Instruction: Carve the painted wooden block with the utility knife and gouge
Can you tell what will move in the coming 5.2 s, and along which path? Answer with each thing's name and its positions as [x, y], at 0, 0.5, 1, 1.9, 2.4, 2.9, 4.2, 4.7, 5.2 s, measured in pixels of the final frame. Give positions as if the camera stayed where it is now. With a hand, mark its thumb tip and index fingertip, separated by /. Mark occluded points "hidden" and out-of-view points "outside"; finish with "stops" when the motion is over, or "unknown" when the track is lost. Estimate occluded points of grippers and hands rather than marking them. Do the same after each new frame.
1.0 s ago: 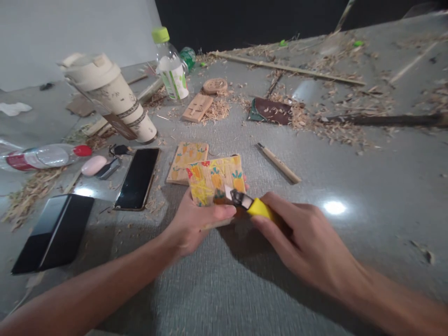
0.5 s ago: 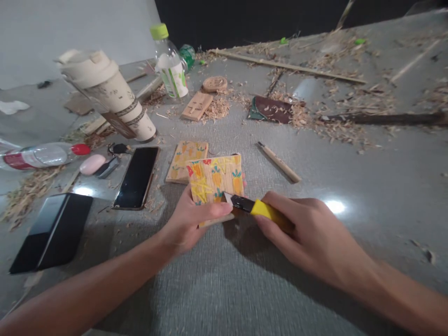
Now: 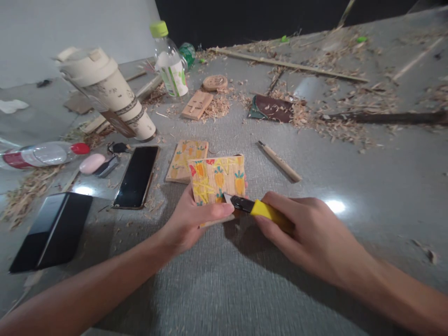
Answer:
yellow utility knife: [258, 208] [257, 208] [257, 208] [258, 206] [259, 207] [254, 218] [252, 217] stops
left hand: [240, 205]/[241, 184] [239, 206]/[239, 184] [240, 206]/[239, 184] [242, 219]/[244, 179] [243, 218]/[240, 173] [248, 230]/[246, 182] [250, 224]/[236, 165] [245, 222]/[241, 182] [245, 224]/[243, 182]
right hand: [255, 215]/[274, 227] [255, 215]/[274, 227] [255, 215]/[273, 227] [255, 214]/[274, 225] [256, 215]/[274, 229] [251, 228]/[267, 235] [250, 227]/[262, 235] [249, 226]/[264, 227] [250, 226]/[263, 231]

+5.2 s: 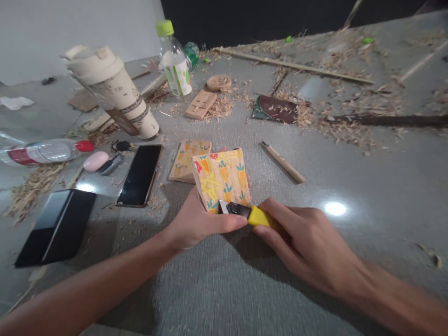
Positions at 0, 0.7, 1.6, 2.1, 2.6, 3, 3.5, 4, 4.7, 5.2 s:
right hand: [253, 226]/[266, 231] [252, 225]/[268, 229] [257, 220]/[274, 229] [255, 224]/[273, 231] [256, 223]/[273, 231] [259, 221]/[275, 227] [258, 222]/[276, 228] [256, 226]/[274, 232] stops

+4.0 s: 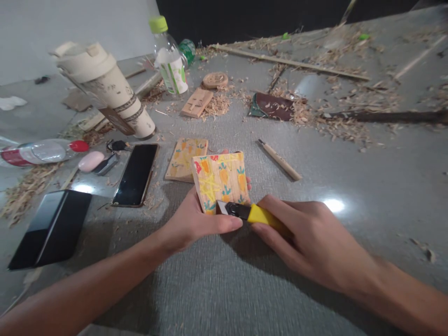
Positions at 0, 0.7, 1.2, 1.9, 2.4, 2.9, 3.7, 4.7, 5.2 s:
yellow utility knife: [255, 214] [255, 212] [254, 213] [255, 213] [255, 212] [255, 211] [251, 215] [289, 184] [256, 211]
left hand: [243, 226]/[246, 184] [246, 227]/[249, 184] [246, 226]/[249, 185] [247, 224]/[250, 185] [251, 225]/[251, 191] [254, 216]/[250, 192] [247, 219]/[248, 187] [241, 212]/[239, 181] [249, 224]/[247, 192]
right hand: [252, 224]/[270, 230] [252, 222]/[268, 229] [253, 222]/[267, 230] [253, 223]/[270, 229] [254, 223]/[270, 229] [254, 222]/[274, 232] [250, 224]/[264, 232] [270, 189]/[295, 212] [251, 220]/[268, 228]

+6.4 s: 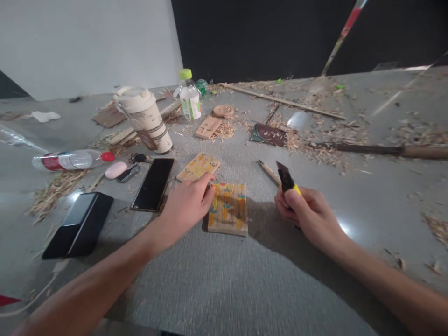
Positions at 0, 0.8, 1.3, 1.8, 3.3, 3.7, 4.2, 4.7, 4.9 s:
carrot-painted wooden block: [228, 208] [228, 208] [228, 208] [228, 208] [228, 187] [228, 198] [248, 212] [227, 186] [227, 184]
yellow utility knife: [293, 188] [291, 190] [291, 190] [291, 189] [266, 206] [264, 206] [290, 201] [272, 206] [262, 216]
left hand: [213, 189]/[214, 182] [173, 172]/[164, 153] [169, 176]/[163, 147] [171, 176]/[163, 152] [226, 217]/[223, 160] [228, 198]/[220, 173] [256, 233]/[260, 217] [249, 217]/[245, 198] [250, 225]/[247, 196]
right hand: [280, 187]/[290, 214] [281, 194]/[289, 217] [279, 193]/[289, 216] [279, 192]/[288, 216] [262, 211]/[278, 225] [258, 212]/[272, 222] [265, 205]/[278, 214] [265, 213]/[276, 220] [260, 226]/[269, 232]

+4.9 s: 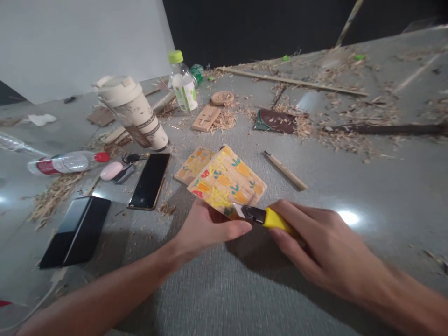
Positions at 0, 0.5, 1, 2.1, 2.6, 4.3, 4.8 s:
carrot-painted wooden block: [227, 182] [226, 182] [227, 181] [222, 181] [217, 190] [214, 195] [214, 195]
yellow utility knife: [270, 217] [263, 217] [262, 218] [262, 221] [260, 227] [261, 230] [261, 230]
left hand: [256, 230]/[251, 194] [256, 223]/[252, 197] [260, 223]/[255, 194] [253, 248]/[257, 207] [252, 244]/[253, 217] [271, 244]/[261, 197] unknown
right hand: [268, 229]/[278, 235] [263, 227]/[267, 233] [260, 227]/[266, 234] [262, 231]/[267, 237] [258, 238]/[267, 244] [258, 240]/[268, 254] [257, 240]/[268, 253]

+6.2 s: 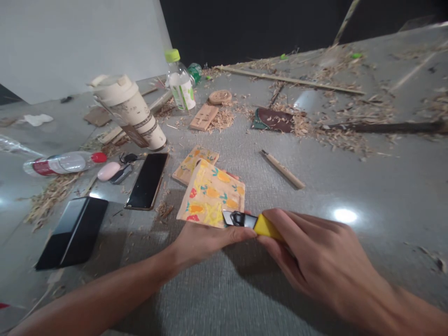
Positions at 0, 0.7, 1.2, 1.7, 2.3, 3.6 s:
right hand: [261, 235]/[272, 238] [263, 234]/[272, 240] [259, 233]/[268, 238] [259, 230]/[273, 234] [260, 234]/[269, 240] [258, 243]/[269, 253]

